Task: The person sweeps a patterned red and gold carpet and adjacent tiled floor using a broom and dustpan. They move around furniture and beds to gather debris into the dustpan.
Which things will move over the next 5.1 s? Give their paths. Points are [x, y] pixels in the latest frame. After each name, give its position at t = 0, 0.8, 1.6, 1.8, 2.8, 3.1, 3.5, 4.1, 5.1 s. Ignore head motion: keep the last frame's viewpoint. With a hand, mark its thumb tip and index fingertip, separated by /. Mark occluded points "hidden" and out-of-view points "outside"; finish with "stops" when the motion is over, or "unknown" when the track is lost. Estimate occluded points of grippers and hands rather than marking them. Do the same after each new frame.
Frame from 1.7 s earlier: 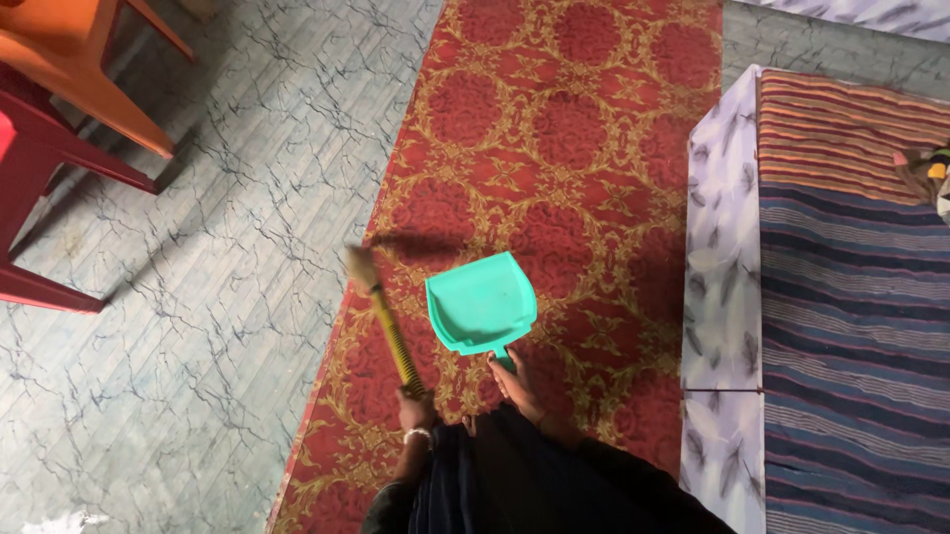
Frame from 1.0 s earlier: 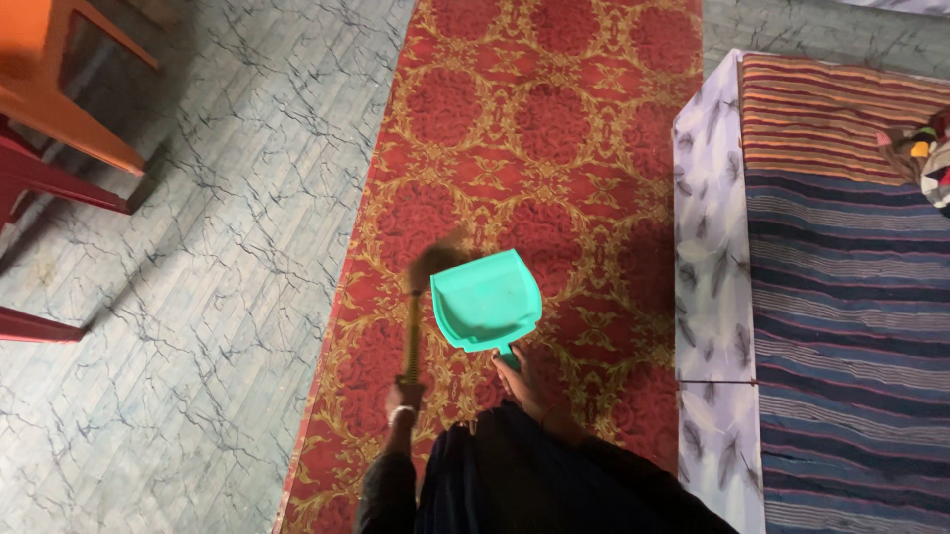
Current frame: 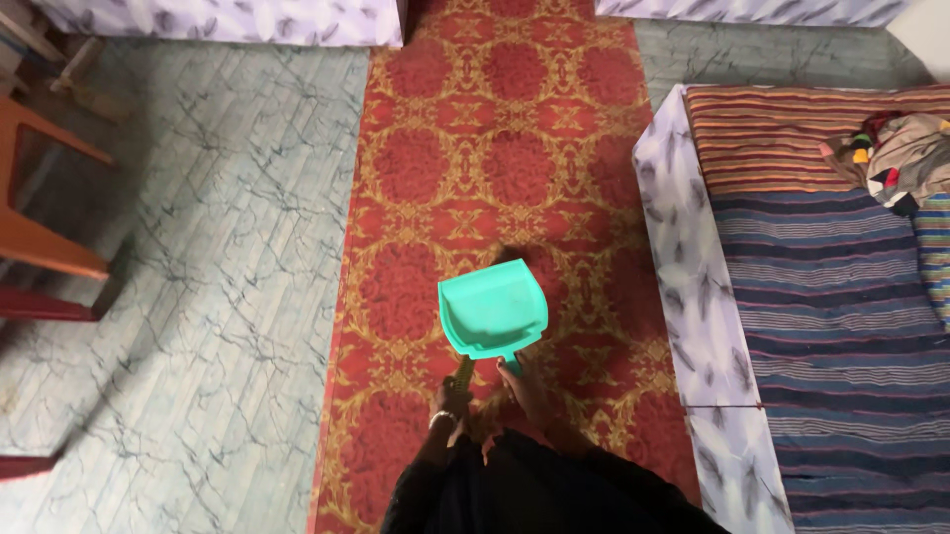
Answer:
green plastic dustpan: [491, 310] [462, 263] [477, 239] [454, 238] [481, 249] [481, 258] [479, 250] [490, 192] [497, 152]
grass broom with yellow handle: [465, 371] [349, 270] [407, 262] [341, 268] [432, 285] [354, 265] [373, 230] [463, 253] [442, 156]
left hand: [477, 383]/[457, 372] [399, 337]/[371, 335] [407, 327]/[392, 320] [369, 326]/[352, 326] [437, 319]/[418, 304] [377, 323]/[362, 325] [411, 298]/[386, 291] [468, 266]/[455, 253] [460, 223]/[440, 218]
right hand: [500, 363]/[502, 369] [470, 312]/[472, 324] [475, 286]/[471, 293] [467, 288]/[462, 294] [488, 299]/[486, 306] [487, 303]/[484, 306] [485, 298]/[482, 297] [492, 241]/[489, 244] [507, 192]/[507, 204]

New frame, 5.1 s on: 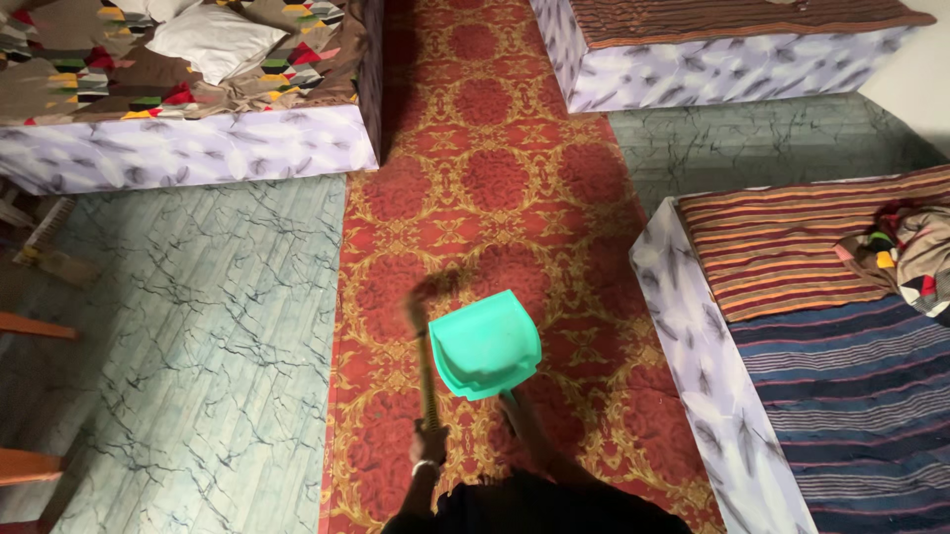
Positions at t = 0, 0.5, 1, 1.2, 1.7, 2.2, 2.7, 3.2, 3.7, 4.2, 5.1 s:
green plastic dustpan: [484, 346] [487, 339] [482, 345] [481, 348] [494, 352] [488, 349] [483, 315] [467, 262] [447, 236] [441, 229] [434, 225]
grass broom with yellow handle: [423, 341] [438, 374] [325, 393] [377, 355] [472, 416] [365, 362] [438, 283] [424, 309] [337, 268] [443, 292] [331, 250]
left hand: [450, 421]/[428, 413] [452, 424]/[434, 419] [386, 440]/[353, 448] [426, 423]/[403, 422] [484, 427]/[465, 411] [404, 430]/[379, 426] [456, 382]/[433, 370] [432, 348]/[413, 341] [386, 311]/[363, 314] [452, 299]/[438, 292] [382, 296]/[358, 300]
right hand: [501, 395]/[503, 406] [502, 384]/[506, 400] [502, 390]/[503, 404] [502, 393]/[503, 406] [512, 397]/[508, 406] [508, 394]/[506, 404] [500, 361]/[499, 373] [480, 300]/[481, 312] [463, 271]/[465, 285] [456, 262]/[459, 275] [450, 254]/[455, 272]

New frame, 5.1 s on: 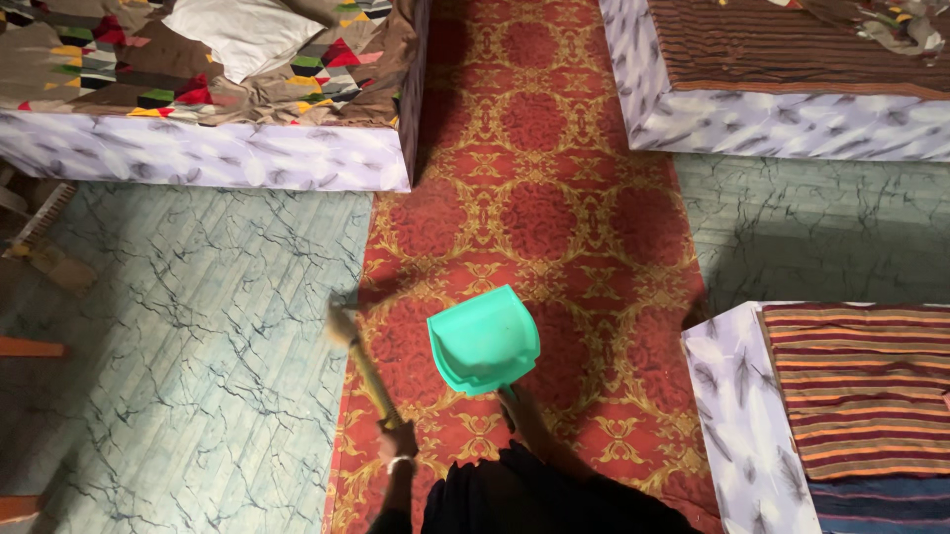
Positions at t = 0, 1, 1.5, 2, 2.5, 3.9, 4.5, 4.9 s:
green plastic dustpan: [482, 341] [484, 341] [443, 299] [419, 273] [404, 255] [327, 228] [287, 219] [273, 215]
grass broom with yellow handle: [356, 349] [378, 356] [419, 367] [335, 306] [350, 311] [248, 322] [328, 284] [245, 322]
left hand: [413, 413]/[384, 412] [435, 415]/[407, 417] [434, 389]/[413, 388] [402, 344]/[382, 354] [388, 358]/[373, 363] [328, 324]/[329, 336] [348, 287]/[347, 293] [328, 311]/[326, 325]
right hand: [500, 385]/[504, 405] [503, 387]/[504, 399] [465, 341]/[468, 350] [447, 311]/[450, 319] [430, 288]/[436, 296] [362, 254]/[367, 260] [327, 237]/[333, 244] [322, 220]/[327, 225]

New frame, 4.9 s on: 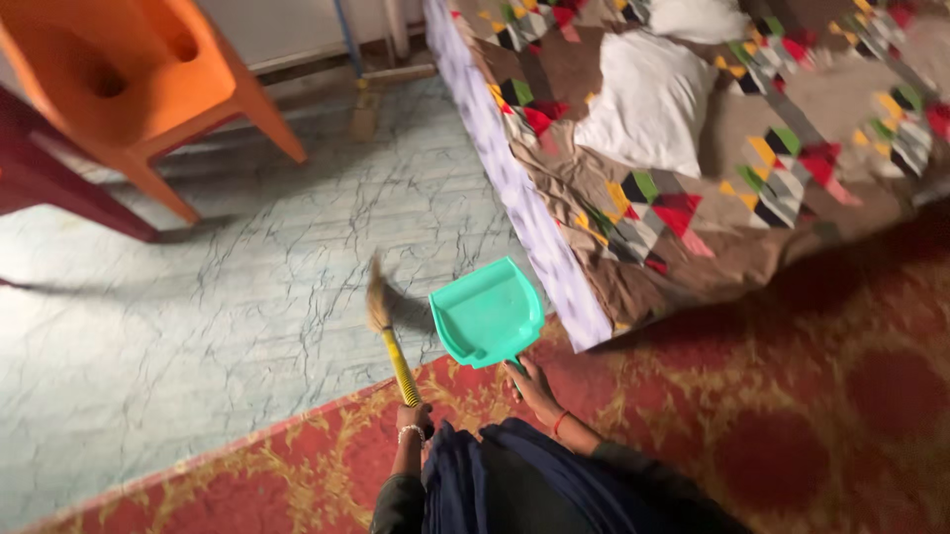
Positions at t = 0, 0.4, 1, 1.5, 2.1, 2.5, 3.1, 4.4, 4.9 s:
green plastic dustpan: [485, 313] [493, 327] [519, 348] [514, 354] [524, 351] [525, 348] [526, 345] [529, 341] [536, 335]
grass broom with yellow handle: [387, 332] [446, 298] [411, 398] [507, 420] [435, 382] [462, 335] [445, 378] [439, 363] [470, 305]
left hand: [431, 402]/[419, 405] [493, 413]/[479, 412] [475, 451]/[456, 462] [524, 428]/[503, 422] [484, 445]/[463, 453] [519, 415]/[494, 417] [481, 442]/[466, 448] [469, 421]/[459, 421] [512, 378]/[493, 373]
right hand: [506, 363]/[506, 369] [523, 374]/[523, 380] [555, 392]/[556, 398] [547, 398]/[550, 405] [557, 398]/[558, 406] [558, 396]/[559, 404] [556, 392]/[556, 399] [557, 388]/[557, 394] [562, 384]/[561, 390]

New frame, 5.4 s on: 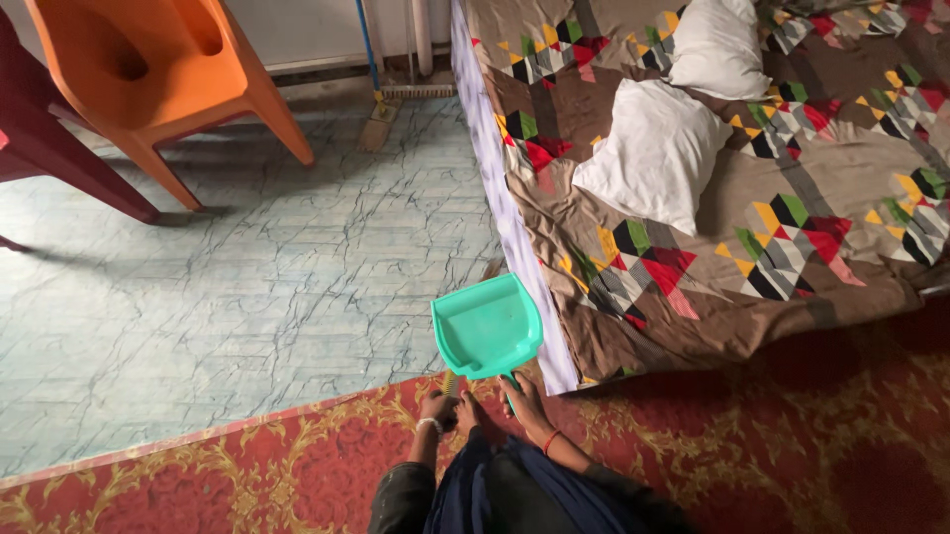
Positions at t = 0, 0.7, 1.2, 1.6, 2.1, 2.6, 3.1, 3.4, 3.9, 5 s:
green plastic dustpan: [485, 326] [463, 310] [466, 300] [457, 292] [462, 291] [465, 292] [453, 289] [460, 283] [450, 262] [422, 222]
grass broom with yellow handle: [448, 381] [384, 293] [440, 354] [381, 299] [403, 266] [394, 288] [340, 280] [419, 246] [378, 280] [400, 286]
left hand: [457, 389]/[450, 387] [427, 354]/[402, 350] [452, 359]/[437, 350] [406, 356]/[388, 356] [442, 336]/[417, 329] [406, 341]/[395, 345] [392, 326]/[370, 330] [433, 326]/[418, 319] [398, 329]/[382, 330] [413, 302]/[398, 302]
right hand: [500, 376]/[498, 382] [476, 359]/[477, 367] [478, 350]/[478, 357] [472, 343]/[471, 349] [476, 340]/[476, 349] [479, 341]/[478, 349] [469, 339]/[469, 348] [473, 332]/[471, 340] [465, 310]/[466, 322] [448, 264]/[449, 273]

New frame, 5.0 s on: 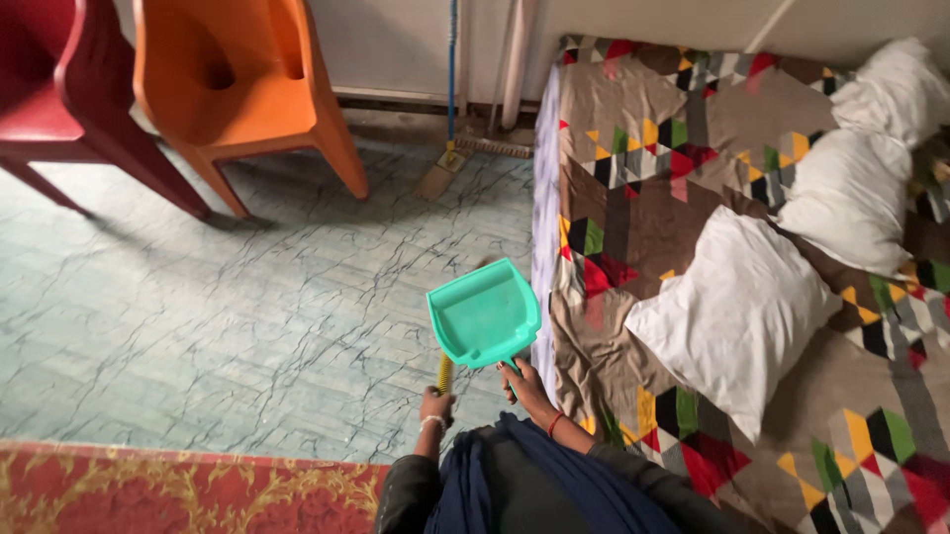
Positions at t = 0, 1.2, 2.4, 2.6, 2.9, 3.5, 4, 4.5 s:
green plastic dustpan: [482, 313] [452, 284] [440, 321] [441, 324] [445, 339] [435, 322] [440, 332] [432, 313]
grass broom with yellow handle: [447, 368] [389, 313] [323, 392] [335, 354] [429, 399] [334, 390] [443, 397] [390, 351]
left hand: [456, 390]/[442, 384] [410, 384]/[389, 383] [389, 426]/[365, 435] [408, 413]/[382, 418] [446, 416]/[423, 416] [399, 422]/[376, 434] [455, 400]/[431, 396] [417, 403]/[395, 405]
right hand: [501, 365]/[500, 373] [478, 327]/[479, 337] [475, 354]/[480, 362] [475, 358]/[479, 366] [481, 372]/[485, 380] [470, 356]/[473, 365] [474, 365]/[477, 374] [465, 348]/[469, 357]

